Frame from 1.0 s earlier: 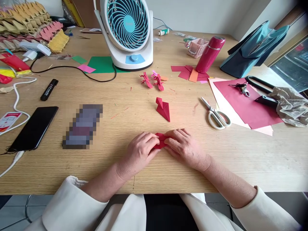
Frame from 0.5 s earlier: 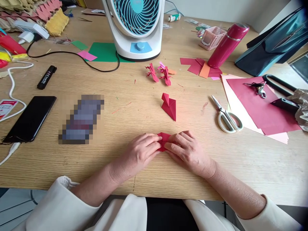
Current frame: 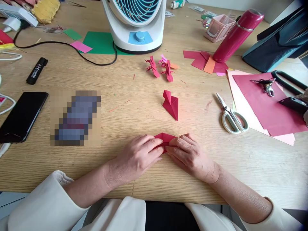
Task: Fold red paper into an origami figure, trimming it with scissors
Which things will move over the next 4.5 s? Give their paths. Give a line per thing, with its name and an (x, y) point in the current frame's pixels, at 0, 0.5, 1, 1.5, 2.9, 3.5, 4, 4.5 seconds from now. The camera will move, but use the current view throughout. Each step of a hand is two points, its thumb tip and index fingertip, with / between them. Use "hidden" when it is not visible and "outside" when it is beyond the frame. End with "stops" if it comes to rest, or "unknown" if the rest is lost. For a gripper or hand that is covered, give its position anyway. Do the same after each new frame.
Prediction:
left hand: (161, 153)/(164, 150) (165, 149)/(163, 152) (162, 147)/(161, 153) (163, 143)/(160, 149) (159, 143)/(158, 148) (162, 143)/(161, 147) (165, 146)/(163, 149) (162, 143)/(161, 148)
right hand: (170, 151)/(167, 152) (172, 148)/(171, 151) (173, 149)/(170, 151) (177, 145)/(176, 148) (180, 143)/(182, 146) (177, 148)/(173, 145) (172, 144)/(174, 148) (173, 142)/(176, 147)

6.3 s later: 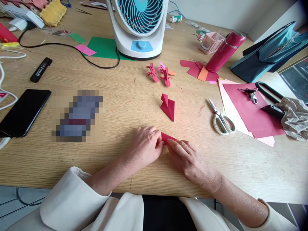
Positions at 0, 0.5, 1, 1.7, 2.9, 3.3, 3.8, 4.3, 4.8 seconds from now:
red folded paper: (165, 137) (165, 136) (162, 138) (159, 138) stops
left hand: (159, 140)/(158, 145) (159, 140)/(157, 145) (155, 141)/(155, 147) (153, 139)/(154, 145) (142, 153)/(158, 144) (148, 155)/(157, 145) (151, 154)/(158, 143) (153, 158)/(156, 146) (152, 159)/(154, 146)
right hand: (176, 154)/(166, 147) (175, 154)/(166, 148) (174, 156)/(164, 146) (173, 155)/(162, 146) (169, 154)/(160, 143) stops

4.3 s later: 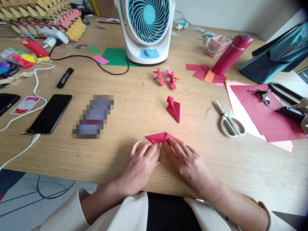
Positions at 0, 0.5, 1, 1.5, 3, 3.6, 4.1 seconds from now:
red folded paper: (164, 137) (163, 138) (163, 138) (163, 138) (167, 138) (172, 142) (169, 121)
left hand: (159, 157)/(162, 145) (158, 158)/(160, 146) (157, 157)/(157, 143) (152, 156)/(150, 141) (157, 157)/(164, 143) (167, 144)/(168, 139) (180, 124)/(171, 121)
right hand: (173, 154)/(165, 144) (174, 155)/(166, 145) (174, 155)/(166, 144) (174, 155)/(166, 144) (180, 155)/(170, 146) (198, 149)/(184, 142) (188, 112)/(180, 115)

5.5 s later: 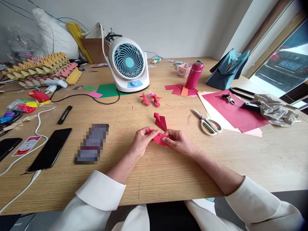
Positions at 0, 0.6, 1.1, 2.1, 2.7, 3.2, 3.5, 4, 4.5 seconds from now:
red folded paper: (160, 139) (162, 146) (157, 145) (160, 147) (156, 147) stops
left hand: (161, 131)/(158, 133) (163, 142)/(160, 145) (161, 139)/(159, 143) (153, 157)/(160, 149) (153, 151)/(153, 154) (151, 151)/(152, 154) (148, 152)/(150, 154) (147, 149)/(149, 153) (155, 148)/(154, 153)
right hand: (161, 139)/(165, 141) (165, 146)/(166, 147) (163, 150)/(160, 146) (165, 151)/(162, 153) (163, 149)/(162, 153) (163, 146)/(162, 150) stops

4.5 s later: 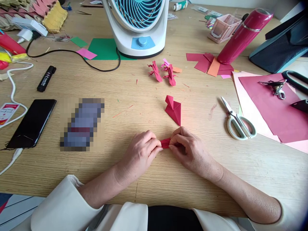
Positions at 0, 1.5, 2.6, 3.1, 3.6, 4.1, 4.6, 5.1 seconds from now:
left hand: (161, 146)/(159, 150) (159, 145)/(159, 149) (154, 143)/(152, 147) (151, 142)/(148, 145) (162, 165)/(166, 145) (169, 170)/(167, 144) (170, 170)/(171, 146) (160, 164)/(167, 142)
right hand: (172, 145)/(172, 149) (172, 145)/(172, 149) (171, 144)/(174, 146) (172, 143)/(172, 144) (172, 143)/(171, 143) (173, 143)/(171, 143) (178, 142)/(171, 142) (180, 145)/(174, 147)

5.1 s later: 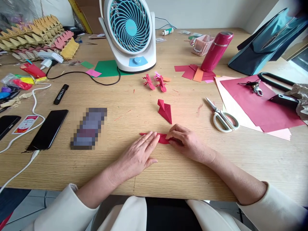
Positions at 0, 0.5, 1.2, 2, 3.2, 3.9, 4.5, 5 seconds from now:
red folded paper: (162, 138) (162, 137) (162, 139) (162, 138) (172, 131) (173, 137) stops
left hand: (156, 158)/(161, 137) (158, 159)/(160, 138) (159, 159)/(161, 138) (156, 140)/(158, 137) (178, 133)/(173, 138) (179, 139)/(171, 143) stops
right hand: (172, 139)/(167, 141) (168, 146)/(161, 142) (175, 142)/(167, 141) (172, 137)/(167, 133) (173, 132)/(178, 133) (174, 133)/(173, 137) (183, 121)/(170, 123) (172, 135)/(168, 134)

